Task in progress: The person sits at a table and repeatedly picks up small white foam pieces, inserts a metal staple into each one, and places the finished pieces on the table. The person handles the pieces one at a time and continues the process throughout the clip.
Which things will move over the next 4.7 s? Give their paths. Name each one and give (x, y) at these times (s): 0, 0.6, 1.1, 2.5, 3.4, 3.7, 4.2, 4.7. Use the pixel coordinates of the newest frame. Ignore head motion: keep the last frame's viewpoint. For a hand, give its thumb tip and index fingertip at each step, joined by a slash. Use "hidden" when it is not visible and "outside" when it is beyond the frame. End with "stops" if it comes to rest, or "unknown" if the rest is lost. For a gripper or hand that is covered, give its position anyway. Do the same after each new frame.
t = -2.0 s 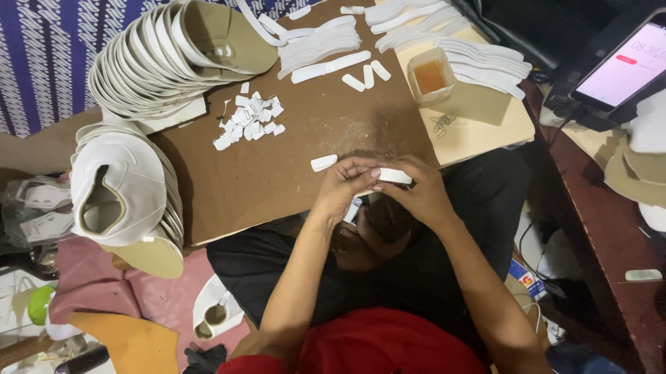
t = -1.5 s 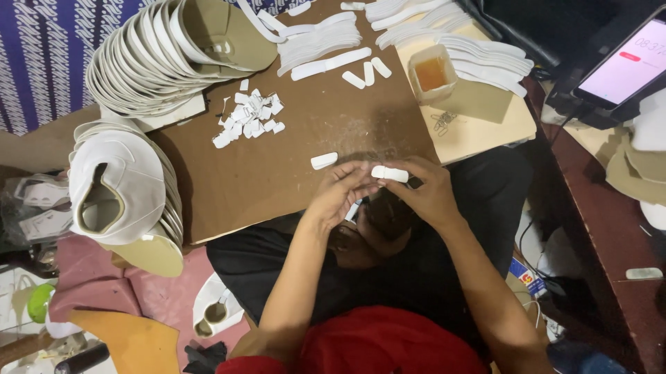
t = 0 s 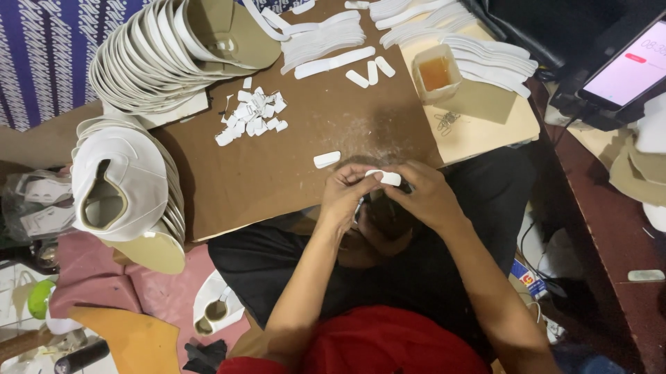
small white foam strip: (384, 178) (379, 175) (384, 175) (382, 183) (385, 185) (386, 185) (383, 189) (383, 191)
left hand: (384, 174)/(377, 167) (385, 174)/(374, 163) (383, 180)/(381, 169) (374, 183)/(378, 173) (377, 182)/(379, 177) (369, 181)/(376, 180) (382, 201)/(378, 175) (377, 196)/(380, 177)
right hand: (384, 186)/(384, 169) (384, 172)/(386, 167) (393, 174)/(397, 172) (391, 180)/(388, 171) (393, 187)/(391, 175) (392, 185)/(391, 174) (390, 188)/(389, 176) (389, 190)/(388, 180)

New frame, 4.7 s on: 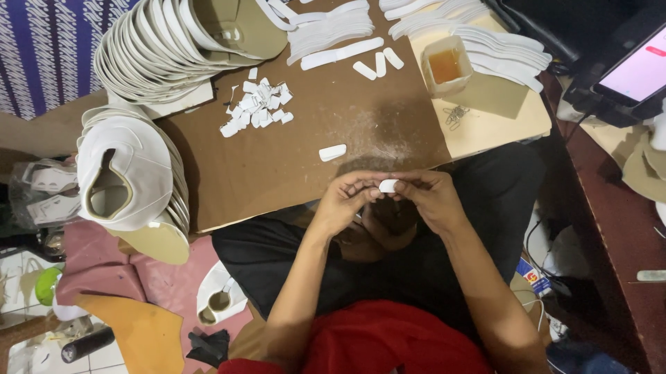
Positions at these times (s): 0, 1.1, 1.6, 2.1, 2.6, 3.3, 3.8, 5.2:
left hand: (382, 191)/(386, 172) (380, 183)/(379, 177) (388, 181)/(386, 176) (388, 179)/(387, 176) (390, 182)/(384, 182) (395, 184)/(390, 188) (373, 170)/(380, 196) (391, 184)/(389, 179)
right hand: (395, 185)/(393, 175) (385, 178)/(393, 171) (389, 179)/(397, 167) (390, 184)/(396, 172) (389, 186)/(395, 173) (392, 176)/(395, 176) (398, 170)/(396, 174) (394, 182)/(396, 185)

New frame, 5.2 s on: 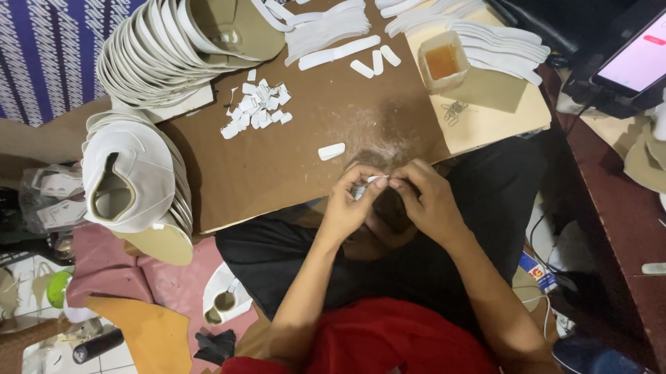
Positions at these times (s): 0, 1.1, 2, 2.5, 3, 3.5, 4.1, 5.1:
small white foam strip: (377, 179) (376, 172) (260, 108) hidden hidden hidden hidden hidden
small white foam strip: (361, 69) (361, 69) (361, 69) (361, 69) (361, 65) (463, 134) (479, 134) (422, 146)
left hand: (388, 181)/(385, 176) (381, 172)/(378, 175) (268, 111)/(261, 111) (353, 74)/(357, 70) (358, 67)/(359, 66) (434, 129)/(436, 125) (449, 122)/(448, 122) (398, 141)/(400, 135)
right hand: (390, 179)/(392, 182) (386, 172)/(388, 172) (390, 155)/(396, 152) (415, 136)/(415, 134) (416, 136)/(417, 136) (465, 130)/(465, 127) (480, 130)/(485, 131) (414, 143)/(420, 138)

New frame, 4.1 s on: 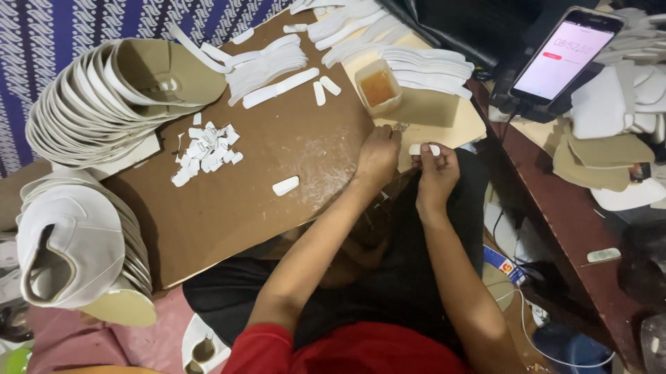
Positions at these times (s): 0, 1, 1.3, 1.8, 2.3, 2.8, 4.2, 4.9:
small white foam strip: (425, 150) (373, 169) (372, 168) (371, 171) (370, 172) (373, 171) (361, 175) (357, 179)
left hand: (396, 141)/(395, 142) (350, 166)/(351, 159) (354, 169)/(355, 160) (355, 170)/(357, 163) (355, 170)/(357, 162) (357, 171)/(359, 160) (349, 172)/(350, 170) (355, 176)/(353, 176)
right hand: (424, 146)/(430, 146) (364, 166)/(370, 161) (366, 167)/(371, 161) (363, 169)/(368, 163) (361, 171)/(365, 164) (365, 171)/(369, 166) (354, 182)/(352, 166) (351, 186)/(351, 171)

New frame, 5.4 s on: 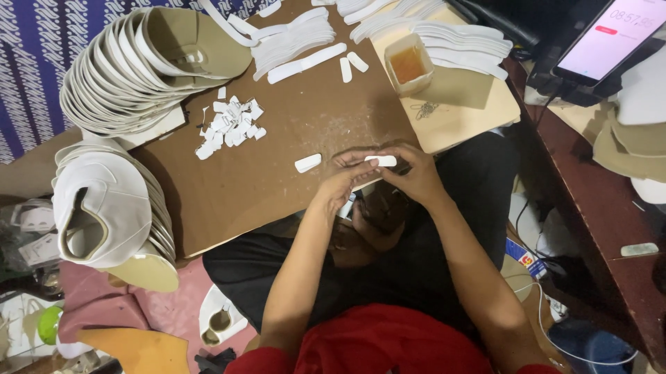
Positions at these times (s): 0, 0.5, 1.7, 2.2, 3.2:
left hand: (380, 162)/(377, 152) (379, 163)/(379, 155) (381, 166)/(374, 154) (381, 167)/(374, 155) (362, 159)/(367, 156)

